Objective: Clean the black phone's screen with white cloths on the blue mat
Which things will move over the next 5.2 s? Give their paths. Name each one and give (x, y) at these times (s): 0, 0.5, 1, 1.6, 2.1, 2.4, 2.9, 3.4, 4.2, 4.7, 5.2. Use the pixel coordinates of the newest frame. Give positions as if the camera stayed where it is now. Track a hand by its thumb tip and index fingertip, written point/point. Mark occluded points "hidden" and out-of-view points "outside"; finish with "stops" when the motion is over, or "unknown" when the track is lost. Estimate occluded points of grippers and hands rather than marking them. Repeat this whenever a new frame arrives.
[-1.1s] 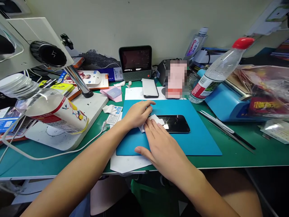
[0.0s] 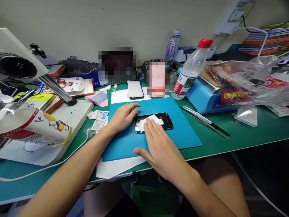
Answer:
white cleaning cloth: (149, 121) (169, 125) (178, 120) (173, 124) (174, 126) (174, 127) (176, 129) (173, 122) (162, 117) (149, 122) (140, 122)
left hand: (137, 108)/(142, 107) (137, 108)/(141, 107) (137, 109)/(141, 108) (149, 135)/(149, 114) (149, 136)/(150, 115) (149, 136)/(150, 115) (149, 135)/(150, 114) (148, 133)/(151, 115) (150, 133)/(151, 116) (150, 135)/(152, 113) (142, 128)/(150, 113)
right hand: (133, 150)/(143, 123) (168, 137)/(165, 121) (176, 115)/(178, 119) (167, 125)/(176, 127) (167, 127)/(177, 129) (166, 128)/(177, 130) (166, 127)/(178, 130) (164, 119)/(173, 124) (158, 124)/(156, 116) (134, 153)/(136, 126) (121, 150)/(128, 136)

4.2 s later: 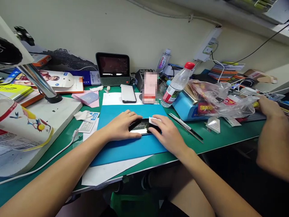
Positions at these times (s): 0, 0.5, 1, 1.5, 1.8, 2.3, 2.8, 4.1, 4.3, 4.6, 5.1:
white cleaning cloth: (153, 121) (143, 125) (134, 125) (133, 127) (134, 116) (151, 125) (146, 128) (132, 125) (133, 124) (146, 122) (139, 126)
left hand: (142, 135)/(143, 119) (142, 138)/(145, 117) (134, 130)/(142, 116) (139, 127)/(141, 127) (133, 117)/(132, 118) (151, 142)/(151, 136) (149, 135)/(147, 126) (141, 146)/(132, 126) (149, 145)/(139, 125) (168, 148)/(158, 124) (143, 150)/(141, 128)
right hand: (150, 127)/(148, 119) (128, 154)/(130, 128) (115, 151)/(121, 138) (139, 134)/(135, 129) (148, 128)/(145, 123) (148, 127)/(146, 120) (149, 125)/(148, 117) (153, 123)/(148, 115) (155, 123)/(149, 115) (160, 121)/(150, 113) (162, 120)/(153, 114)

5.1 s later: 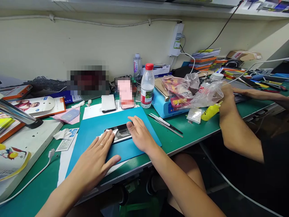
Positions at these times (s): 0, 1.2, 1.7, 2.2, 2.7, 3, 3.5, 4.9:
white cleaning cloth: (113, 132) (115, 125) (104, 127) (100, 125) (97, 125) (97, 126) hidden (94, 131)
left hand: (117, 155)/(116, 133) (136, 144)/(126, 124) (111, 142)/(107, 126) (106, 147)/(105, 125) (104, 144)/(104, 122) (106, 143)/(104, 121) (104, 142)/(101, 125) (102, 142)/(101, 128)
right hand: (127, 123)/(126, 117) (137, 116)/(128, 113) (139, 114)/(129, 114) (106, 122)/(105, 126) (102, 127)/(101, 130) (105, 125)/(104, 129) (102, 125)/(102, 128) (96, 127)/(102, 128)

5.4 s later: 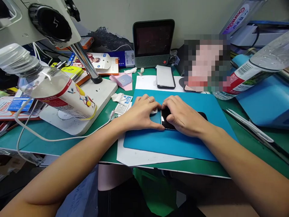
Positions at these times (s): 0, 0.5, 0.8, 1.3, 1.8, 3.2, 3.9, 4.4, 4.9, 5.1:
white cleaning cloth: (154, 112) (155, 113) (155, 113) (157, 111) (158, 111) (159, 108) (160, 107) (160, 109) (159, 106) (158, 105)
clear glass screen protector: (167, 120) (167, 120) (167, 120) (174, 119) (215, 87) (190, 102) stops
yellow squeeze bottle: hidden hidden hidden hidden hidden hidden outside (240, 140) (208, 130) (210, 131)
left hand: (166, 130)/(163, 111) (166, 131)/(164, 111) (165, 131)/(164, 112) (173, 127)/(169, 107) (159, 101)/(159, 101) (161, 102)/(164, 101) (157, 100)/(158, 101) (158, 102)/(161, 104) stops
right hand: (168, 119)/(162, 112) (175, 121)/(163, 112) (177, 122)/(163, 111) (189, 120)/(165, 107) (204, 89)/(204, 54) (246, 113)/(254, 98) unknown

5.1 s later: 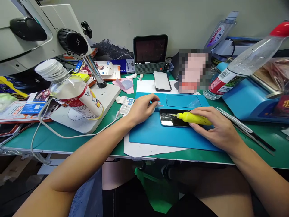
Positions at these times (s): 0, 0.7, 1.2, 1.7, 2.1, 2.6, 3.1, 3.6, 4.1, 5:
yellow squeeze bottle: (196, 119) (197, 118) (196, 118) (196, 118) (196, 118) (215, 120) (225, 124) (215, 123) (222, 122) (237, 124)
left hand: (158, 102)/(160, 102) (159, 102)/(161, 103) (159, 103)/(161, 103) (157, 101)/(161, 96) (158, 102)/(162, 96) (156, 101)/(160, 96) (157, 102)/(161, 96) stops
right hand: (191, 123)/(188, 111) (192, 121)/(191, 108) (192, 122)/(189, 110) (192, 122)/(188, 111) (193, 122)/(189, 110) (211, 123)/(210, 112) (220, 127)/(218, 117) (211, 126)/(208, 115) (216, 126)/(215, 114) (227, 126)/(232, 114)

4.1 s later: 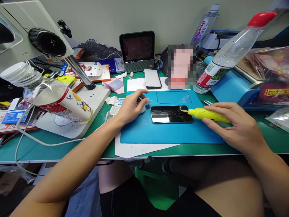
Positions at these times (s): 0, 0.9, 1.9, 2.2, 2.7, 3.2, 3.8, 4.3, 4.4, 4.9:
white cleaning cloth: (144, 104) (145, 106) (150, 101) (150, 101) (159, 98) (160, 114) (161, 115) (168, 113) (168, 114) (171, 116)
yellow squeeze bottle: (208, 115) (222, 115) (235, 112) stops
left hand: (146, 100)/(149, 93) (146, 100)/(149, 95) (150, 95)/(148, 89) (152, 96)/(148, 89) (152, 96)/(152, 89) (143, 94)/(146, 89) (145, 95)/(149, 92) (147, 96)/(150, 93) (147, 97)/(150, 94) (149, 98)/(152, 96)
right hand: (203, 119)/(202, 107) (214, 118)/(219, 106) (217, 113)/(221, 100) (154, 97)/(154, 101) (164, 94)/(158, 94) (167, 117)/(161, 113) (147, 139)/(155, 114) (153, 133)/(162, 111) (157, 133)/(166, 111) (174, 133)/(176, 110)

